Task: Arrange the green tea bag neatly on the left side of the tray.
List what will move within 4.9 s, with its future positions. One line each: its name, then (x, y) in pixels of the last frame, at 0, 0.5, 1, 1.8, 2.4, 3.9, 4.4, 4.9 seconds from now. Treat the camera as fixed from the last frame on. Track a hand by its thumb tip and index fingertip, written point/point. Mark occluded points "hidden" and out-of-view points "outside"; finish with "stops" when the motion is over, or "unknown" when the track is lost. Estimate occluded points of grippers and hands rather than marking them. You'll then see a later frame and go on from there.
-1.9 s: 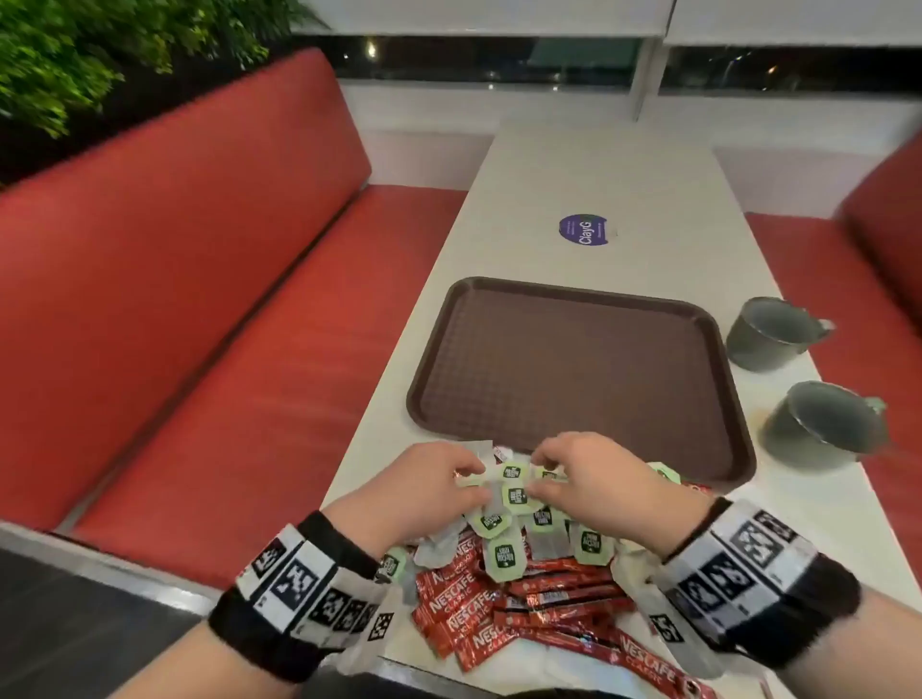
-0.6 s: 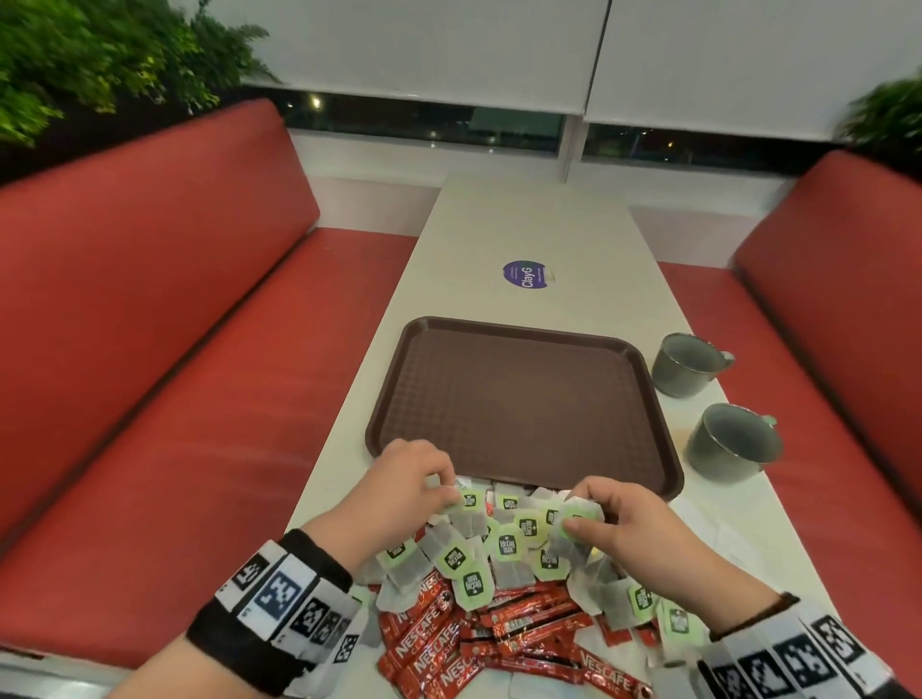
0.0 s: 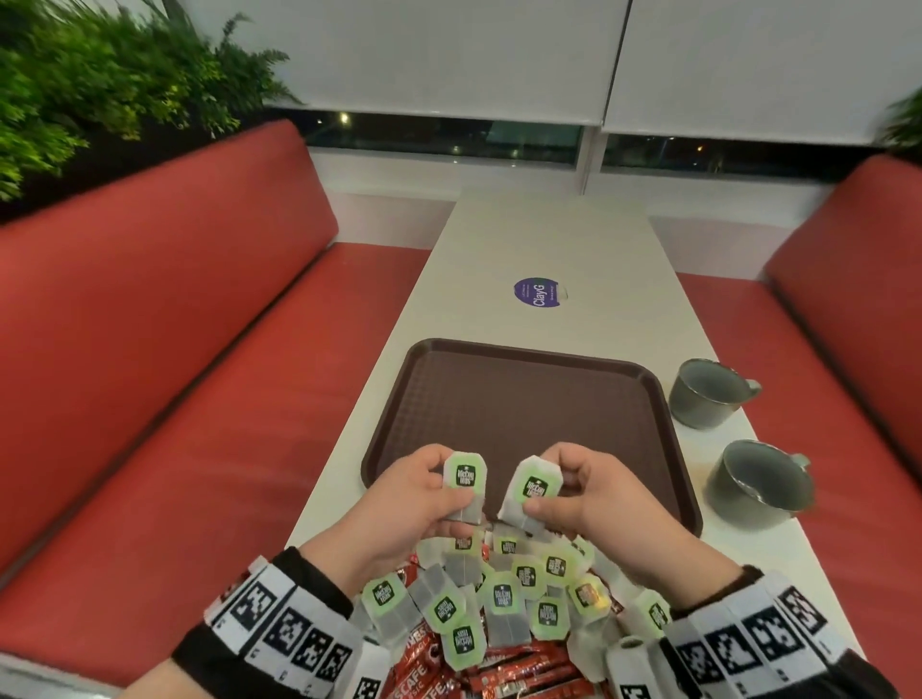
green tea bag: (530, 491) (450, 356) (433, 344) (422, 331) hidden hidden hidden hidden
green tea bag: (464, 486) (379, 433) (381, 423) (406, 367) (436, 351) stops
green tea bag: hidden hidden hidden hidden (450, 537) (461, 537) (516, 523) (463, 431)
green tea bag: hidden hidden hidden hidden hidden (385, 591) (385, 524) (382, 456)
left hand: (473, 494)/(474, 475) (373, 439)/(387, 420) (375, 427)/(388, 410) (387, 394)/(374, 367) (304, 503)/(297, 485) (385, 592)/(384, 564) (377, 502)/(377, 511) (377, 453)/(371, 430)
right hand: (524, 511)/(533, 498) (461, 359)/(455, 358) (447, 340)/(444, 334) (409, 364)/(417, 368) (444, 346)/(444, 345) (460, 564)/(471, 529) (515, 532)/(531, 535) (477, 437)/(487, 445)

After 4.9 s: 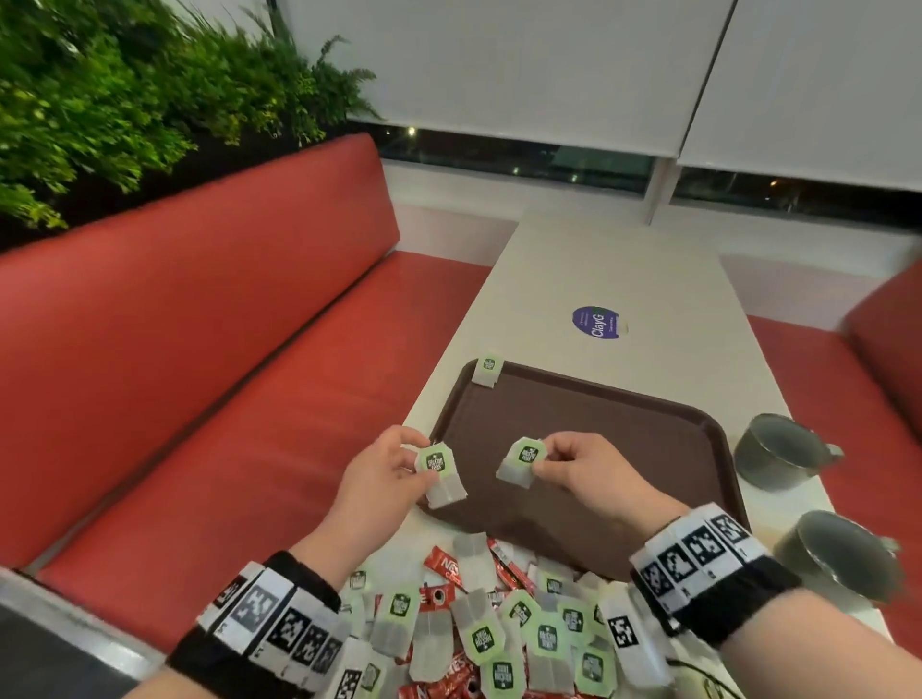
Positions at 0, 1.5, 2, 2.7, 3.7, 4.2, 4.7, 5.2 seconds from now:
green tea bag: (521, 461) (465, 354) (465, 354) hidden hidden hidden hidden hidden
green tea bag: (439, 474) (428, 413) (479, 388) (478, 377) stops
green tea bag: hidden hidden hidden (386, 606) (383, 613) (390, 612) (396, 556) (414, 507)
green tea bag: hidden hidden hidden (332, 637) (339, 638) (355, 607) (350, 550) (384, 509)
left hand: (434, 471)/(431, 447) (419, 397)/(428, 397) (374, 429)/(376, 422) (350, 488)/(352, 481) (343, 637)/(358, 572) (362, 605)/(344, 601) (373, 534)/(382, 528) (419, 513)/(428, 494)
right hand: (532, 467)/(543, 478) (428, 407)/(435, 410) (484, 386)/(487, 390) (485, 364)/(495, 359) (374, 631)/(405, 584) (411, 598)/(400, 576) (408, 560)/(412, 547) (416, 515)/(432, 512)

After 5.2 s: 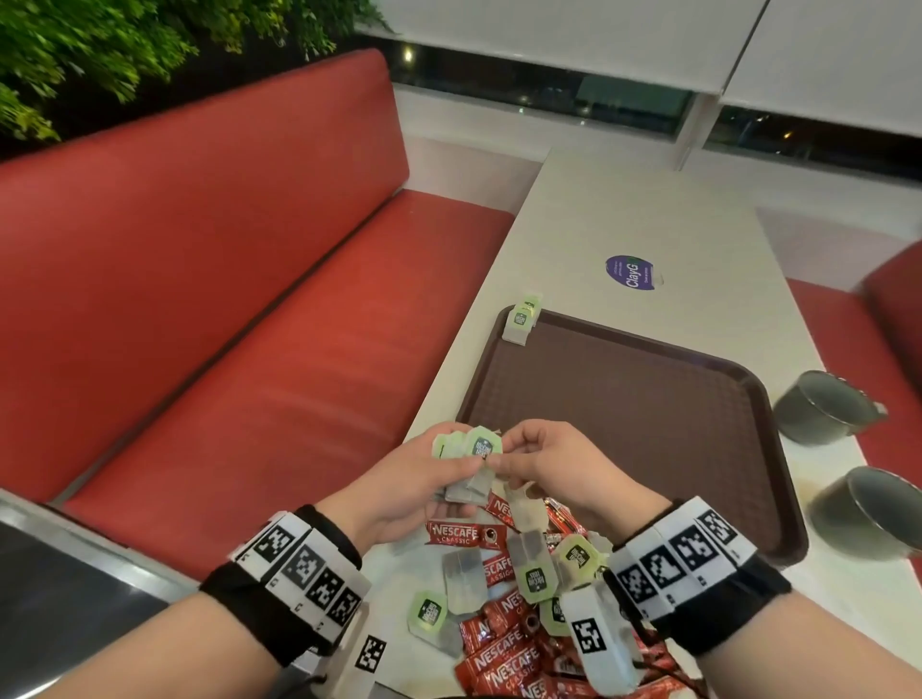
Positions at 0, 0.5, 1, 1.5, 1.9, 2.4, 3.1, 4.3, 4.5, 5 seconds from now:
green tea bag: (483, 454) (508, 361) (514, 330) (517, 327) (514, 319) (514, 319) hidden hidden hidden hidden
green tea bag: (451, 455) (448, 421) (437, 399) (441, 394) (459, 384) (497, 355) (513, 337) (514, 321) hidden hidden
green tea bag: hidden (430, 410) (418, 394) (423, 389) (439, 379) (449, 380) (430, 384) (487, 367) (514, 340) (511, 341)
green tea bag: hidden (416, 416) (405, 405) (408, 402) (421, 390) (427, 382) (410, 389) (447, 390) (442, 400) (429, 397)
left hand: (485, 460)/(491, 441) (448, 430)/(458, 407) (439, 409)/(444, 391) (437, 398)/(445, 387) (456, 388)/(461, 371) (460, 380)/(465, 369) (441, 385)/(444, 374) (472, 373)/(471, 366) (450, 376)/(449, 365) (438, 380)/(443, 374)
right hand: (481, 461)/(496, 459) (515, 369)/(519, 365) (521, 346)/(523, 337) (530, 331)/(538, 317) (464, 376)/(472, 383) (504, 365)/(513, 363) (515, 344)/(525, 337) (488, 373)/(499, 375) (516, 350)/(527, 350) (516, 347)/(518, 338)

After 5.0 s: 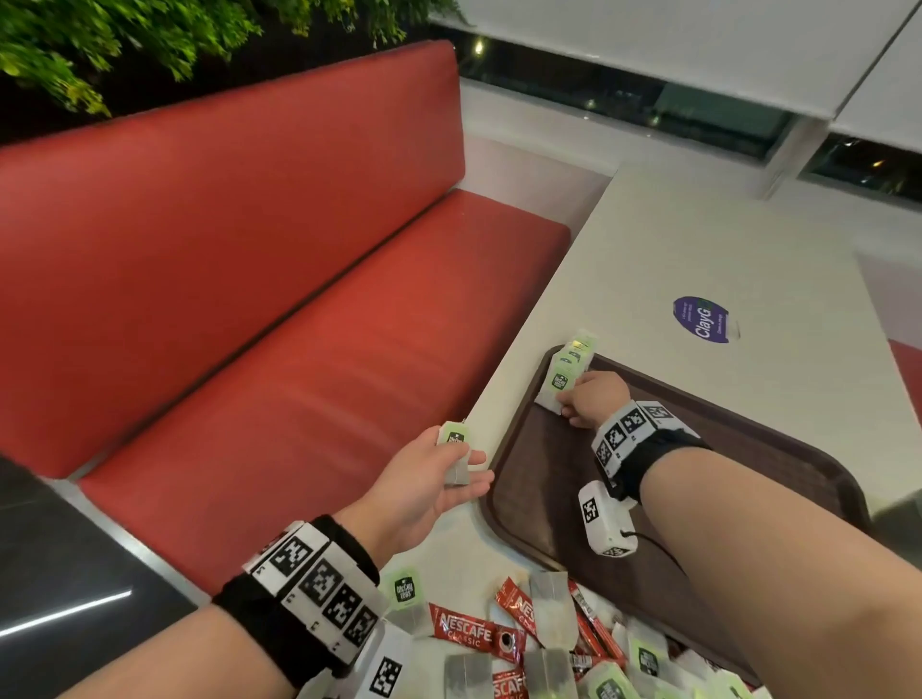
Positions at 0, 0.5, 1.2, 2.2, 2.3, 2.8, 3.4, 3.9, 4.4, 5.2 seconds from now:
green tea bag: (455, 451) (470, 448) (554, 406) (551, 405) (554, 408) (554, 408) (554, 408) (554, 408) (554, 408) hidden
green tea bag: (408, 601) (408, 601) (408, 601) (408, 601) (404, 600) (408, 610) (425, 574) (475, 536) (478, 531) (436, 485)
green tea bag: (552, 608) (552, 608) (552, 608) (552, 608) (552, 608) (552, 605) (573, 614) (507, 551) (503, 579) (549, 410)
left hand: (468, 441)/(475, 433) (480, 446)/(489, 430) (470, 465)/(467, 454) (412, 588)/(412, 535) (416, 607)/(409, 541) (419, 627)/(411, 575) (429, 592)/(409, 590) (516, 549)/(534, 553) (517, 567)/(521, 557) (447, 481)/(454, 459)
right hand: (561, 397)/(564, 387) (534, 395)/(539, 401) (568, 409)/(575, 415) (550, 421)/(562, 412) (554, 486)/(560, 470) (552, 627)/(530, 550) (594, 604)/(577, 597) (517, 625)/(495, 612) (508, 583)/(520, 590) (558, 421)/(564, 420)

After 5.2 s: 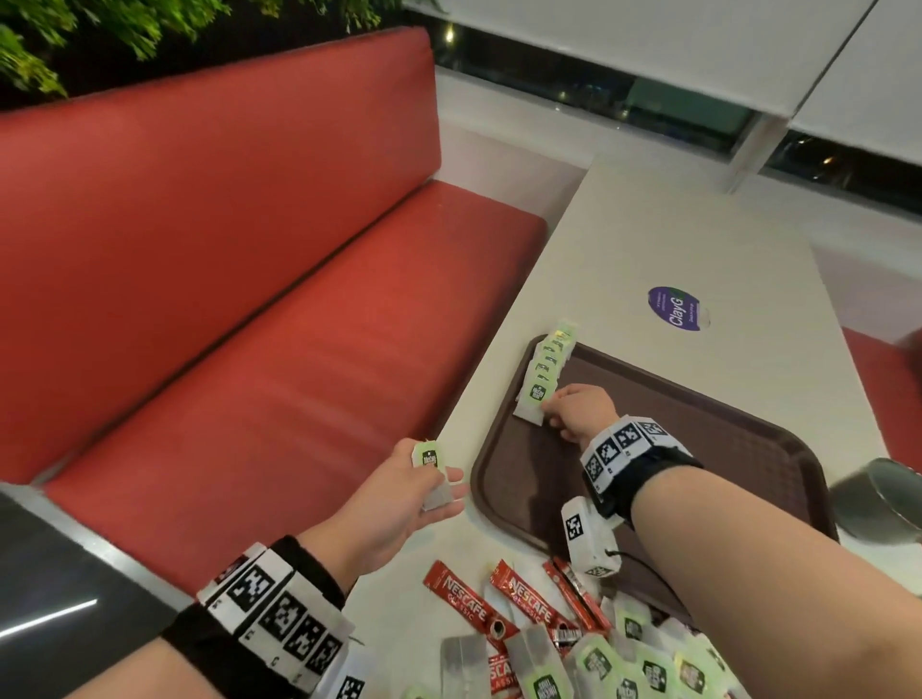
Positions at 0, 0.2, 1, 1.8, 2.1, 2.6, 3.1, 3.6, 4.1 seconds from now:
green tea bag: (429, 473) (439, 468) (479, 468) (532, 408) stops
green tea bag: hidden hidden hidden hidden hidden hidden (706, 694) (689, 686) (729, 678)
left hand: (440, 468)/(446, 447) (454, 461)/(456, 447) (501, 467)/(497, 450) (425, 492)/(427, 486) (427, 508)/(427, 501) (580, 643)/(586, 630) (687, 693)/(726, 648) (650, 666)/(720, 650) (730, 658)/(718, 671)
right hand: (543, 408)/(549, 406) (541, 407)/(549, 404) (488, 465)/(495, 468) (545, 411)/(544, 409) (566, 413)/(568, 408) outside outside outside outside

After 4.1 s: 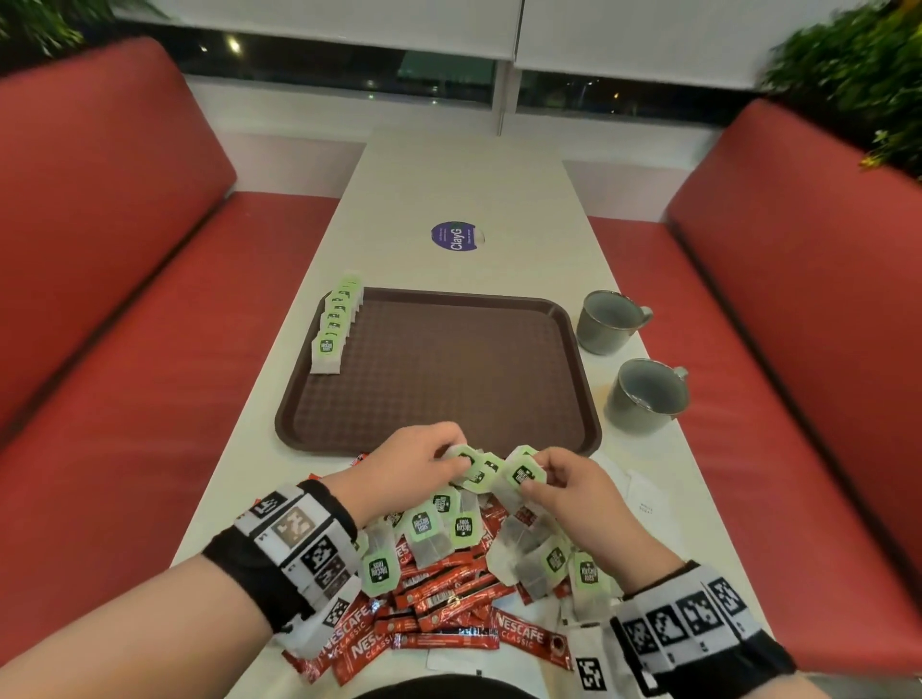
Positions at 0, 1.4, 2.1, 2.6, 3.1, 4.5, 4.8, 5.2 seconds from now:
green tea bag: (519, 477) (318, 367) (291, 353) hidden hidden hidden hidden hidden
green tea bag: (470, 467) (244, 432) (261, 406) (314, 373) stops
green tea bag: hidden hidden hidden hidden hidden (485, 478) (475, 476) (462, 454)
left hand: (471, 455)/(463, 466) (238, 427)/(247, 412) (255, 397)/(262, 389) (253, 411)/(249, 402) (234, 433)/(231, 426) (468, 471)/(522, 452) (476, 480)/(474, 475) (469, 454)/(464, 459)
right hand: (519, 484)/(522, 484) (337, 379)/(330, 372) (268, 383)/(273, 388) (318, 371)/(323, 368) (318, 366)/(322, 361) (576, 525)/(576, 502) (590, 521)/(591, 505) (536, 501)/(539, 482)

